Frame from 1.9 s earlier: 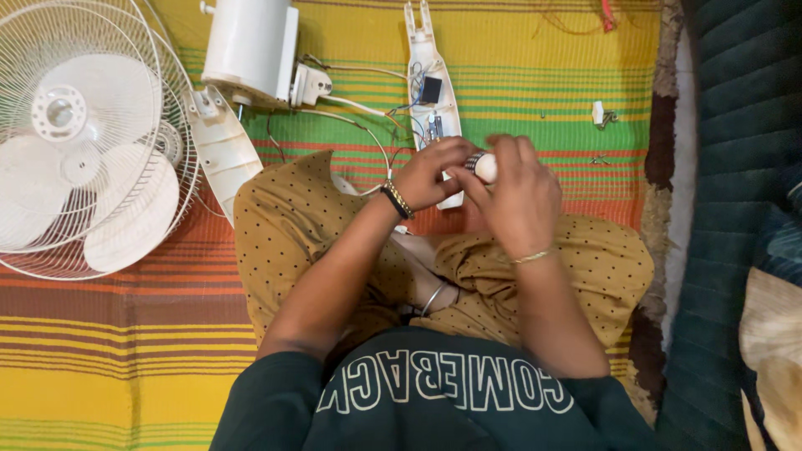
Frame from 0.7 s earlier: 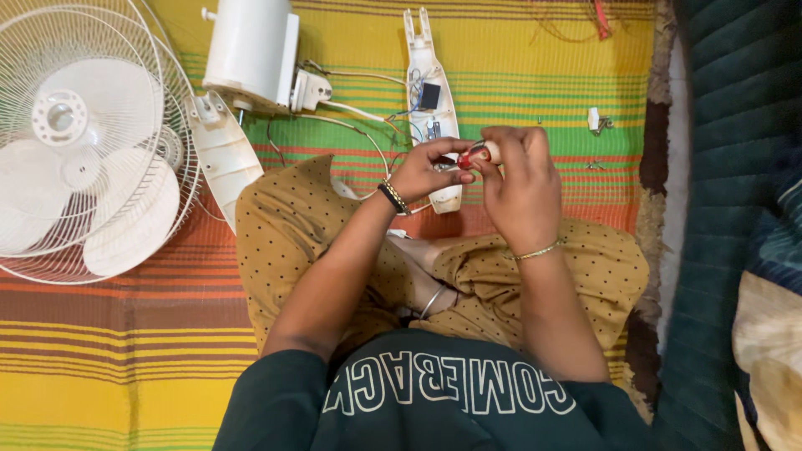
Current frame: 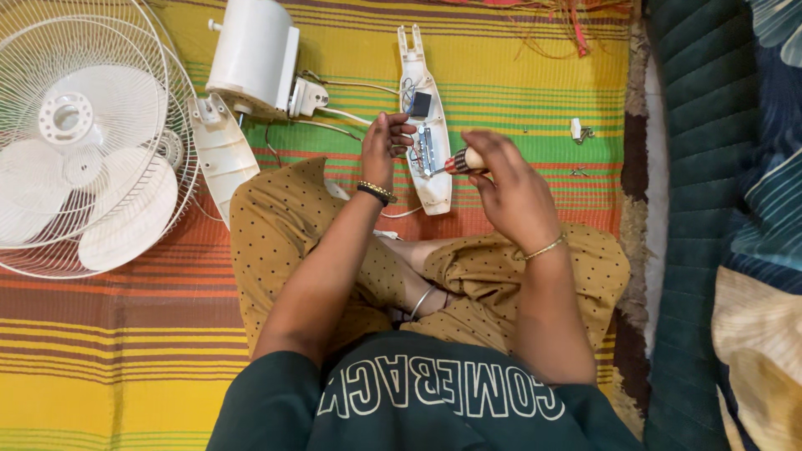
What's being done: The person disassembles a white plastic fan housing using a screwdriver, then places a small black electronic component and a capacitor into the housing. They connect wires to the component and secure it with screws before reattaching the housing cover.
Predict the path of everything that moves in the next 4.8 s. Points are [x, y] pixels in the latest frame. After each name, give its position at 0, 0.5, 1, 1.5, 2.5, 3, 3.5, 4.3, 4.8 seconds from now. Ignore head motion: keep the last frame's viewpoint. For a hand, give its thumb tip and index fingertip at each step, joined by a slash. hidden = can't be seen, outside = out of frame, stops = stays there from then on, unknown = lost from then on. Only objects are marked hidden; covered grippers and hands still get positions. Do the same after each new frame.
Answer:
screwdriver with red, black and white handle: [459, 163] [471, 164] [463, 166] [442, 169] [459, 158] [453, 158] [458, 146] [471, 159] [456, 149]
left hand: [380, 115]/[404, 119] [392, 121]/[412, 127] [419, 157]/[428, 138] [435, 179]/[435, 160] [453, 179]/[453, 149] [449, 172]/[455, 150] [455, 165]/[459, 134] [457, 173]/[453, 131] [449, 170]/[445, 150]
right hand: [469, 179]/[472, 133] [452, 160]/[499, 160] [456, 174]/[477, 149] [431, 190]/[450, 130] [444, 168]/[464, 143] [461, 182]/[463, 137] [444, 153]/[475, 123] [451, 147]/[487, 144] [466, 163]/[474, 121]

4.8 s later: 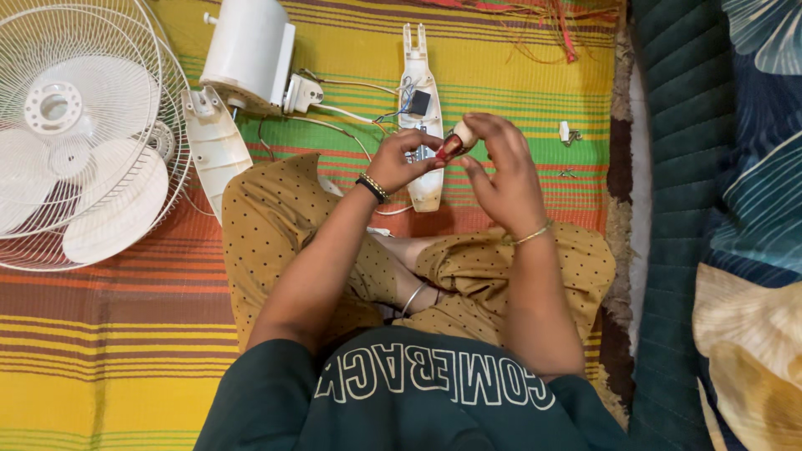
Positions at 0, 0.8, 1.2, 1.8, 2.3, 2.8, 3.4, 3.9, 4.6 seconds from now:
screwdriver with red, black and white handle: [450, 147] [458, 153] [457, 159] [457, 151] [463, 163] [510, 97] [465, 96] [461, 97] [414, 98]
left hand: [442, 168]/[439, 149] [450, 174]/[453, 152] [453, 184]/[449, 162] [452, 175]/[454, 155] [447, 183]/[446, 173] [445, 200]/[430, 144] stops
right hand: [461, 158]/[470, 117] [462, 151]/[488, 143] [455, 154]/[484, 149] [465, 160]/[467, 128] [449, 159]/[484, 143] [508, 90]/[538, 76] [462, 91]/[484, 77] [457, 92]/[479, 77] [447, 92]/[442, 76]

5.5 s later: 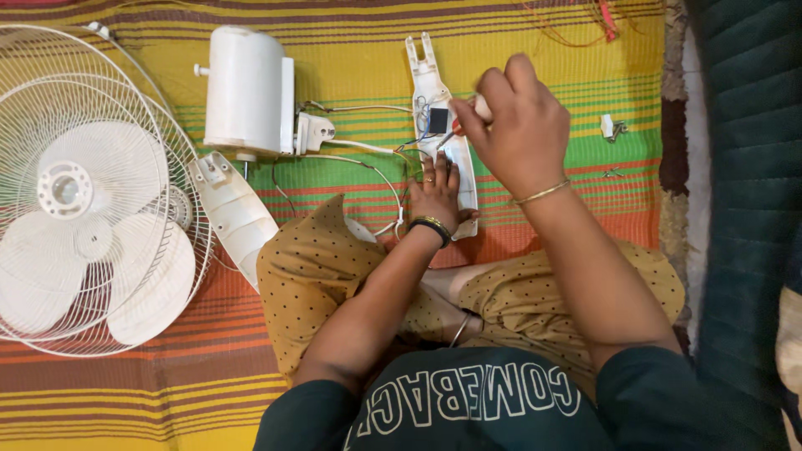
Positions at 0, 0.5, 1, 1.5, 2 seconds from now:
screwdriver with red, black and white handle: [465, 120] [475, 133] [482, 124] stops
right hand: [458, 107]/[484, 95] [466, 138]/[506, 125] [470, 135]/[493, 104] [472, 135]/[495, 95] [467, 127]/[505, 110]

